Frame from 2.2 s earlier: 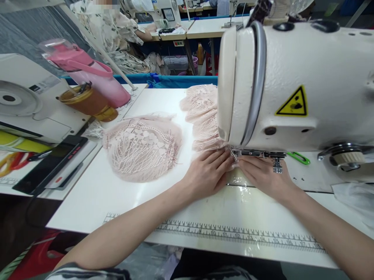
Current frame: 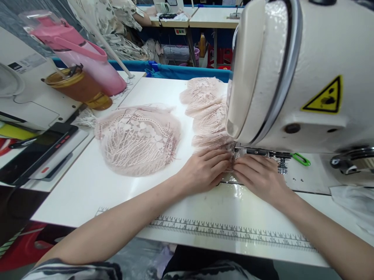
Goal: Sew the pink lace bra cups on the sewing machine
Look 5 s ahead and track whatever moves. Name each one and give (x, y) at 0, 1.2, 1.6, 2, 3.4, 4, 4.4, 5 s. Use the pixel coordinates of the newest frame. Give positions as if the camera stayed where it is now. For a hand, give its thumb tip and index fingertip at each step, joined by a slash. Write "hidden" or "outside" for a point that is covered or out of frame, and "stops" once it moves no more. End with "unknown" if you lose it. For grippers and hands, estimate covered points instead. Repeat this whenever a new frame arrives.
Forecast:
left hand: (228, 171)/(233, 165) (229, 171)/(229, 169) (228, 171)/(231, 169) (227, 172)/(236, 161) (227, 170)/(235, 158) (232, 168)/(236, 157) (231, 168)/(236, 158) (228, 170)/(237, 162)

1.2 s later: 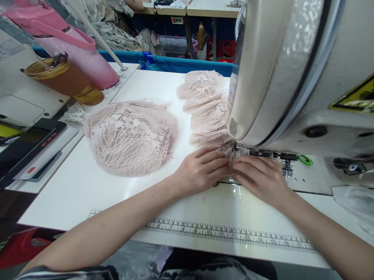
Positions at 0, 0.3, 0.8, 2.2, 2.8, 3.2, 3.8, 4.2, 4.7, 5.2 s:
left hand: (230, 172)/(230, 170) (229, 172)/(231, 169) (227, 173)/(237, 161) (227, 170)/(236, 158) (232, 169)/(237, 157) (232, 169)/(237, 158) (228, 170)/(238, 162) (224, 169)/(235, 160) (224, 165)/(232, 157) (227, 167)/(232, 157)

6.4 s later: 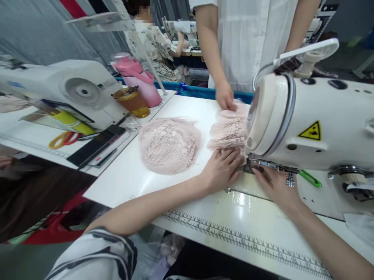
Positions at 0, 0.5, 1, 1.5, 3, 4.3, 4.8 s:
pink lace bra cup: (228, 145) (239, 129) stops
pink lace bra cup: (170, 145) (167, 145) (172, 147) (235, 204) (229, 180) (236, 170) (234, 168)
left hand: (242, 169)/(243, 158) (197, 146)/(200, 136) (165, 148)/(175, 152) (236, 193)/(242, 184) (240, 176)/(250, 168) (238, 184)/(238, 179) (240, 175)/(245, 174)

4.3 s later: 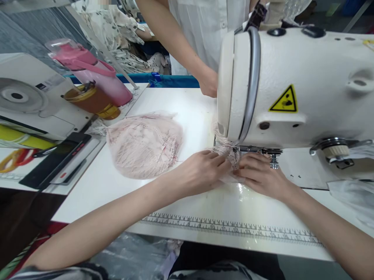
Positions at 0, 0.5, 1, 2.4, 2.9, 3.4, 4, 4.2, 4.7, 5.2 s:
pink lace bra cup: (222, 162) (219, 160) (217, 158) (218, 157) (219, 156) (218, 153) (218, 151) (217, 150) (217, 149) (215, 148)
left hand: (224, 177)/(224, 171) (225, 166)/(231, 164) (219, 169)/(232, 160) (227, 171)/(230, 157) (229, 168)/(232, 156) (223, 168)/(230, 160) (222, 169)/(228, 167) (221, 170)/(232, 158) (221, 169)/(230, 159) (225, 172)/(231, 159)
right hand: (242, 174)/(236, 175) (241, 173)/(233, 176) (237, 174)/(230, 176) (244, 164)/(238, 163) (244, 166)/(238, 160) (239, 167)/(232, 166) (240, 167)/(231, 168) (240, 168)/(230, 168) (241, 169)/(230, 167) (244, 164)/(235, 164)

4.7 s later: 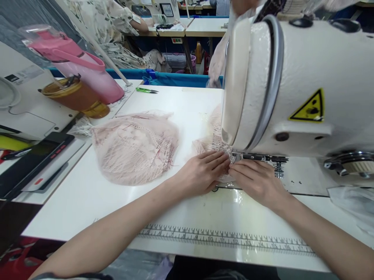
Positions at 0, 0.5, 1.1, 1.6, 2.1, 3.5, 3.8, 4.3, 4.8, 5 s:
left hand: (221, 175)/(230, 164) (226, 178)/(231, 164) (229, 176)/(233, 162) (225, 174)/(235, 167) (224, 171)/(227, 168) (223, 188)/(234, 165) (220, 185)/(233, 165) (223, 183)/(234, 163) stops
right hand: (242, 174)/(230, 173) (245, 170)/(236, 169) (245, 167)/(238, 164) (245, 167)/(238, 164) (243, 171)/(235, 172) (230, 188)/(225, 188) (229, 189)/(224, 189) (233, 185)/(227, 187) (243, 178)/(233, 183) (248, 174)/(237, 179)

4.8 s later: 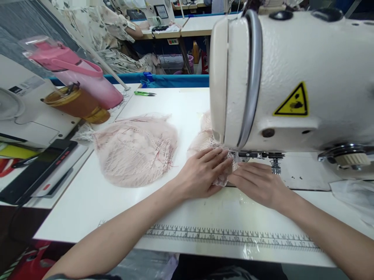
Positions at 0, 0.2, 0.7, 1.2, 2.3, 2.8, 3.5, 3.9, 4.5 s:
pink lace bra cup: (211, 156) (212, 155) (212, 154) (211, 150) (208, 146) (208, 144) (208, 143) stops
left hand: (224, 181)/(232, 160) (223, 180)/(233, 161) (228, 180)/(234, 164) (226, 175)/(228, 169) (223, 171)/(231, 161) (226, 171)/(231, 159) (222, 169)/(230, 159) (225, 169)/(229, 159) (226, 170)/(229, 156)
right hand: (242, 176)/(233, 181) (246, 172)/(236, 177) (242, 169)/(238, 169) (239, 176)/(230, 176) (243, 167)/(235, 164) (240, 162)/(236, 159) (237, 171)/(233, 164) (236, 172)/(233, 163) (240, 167)/(235, 156)

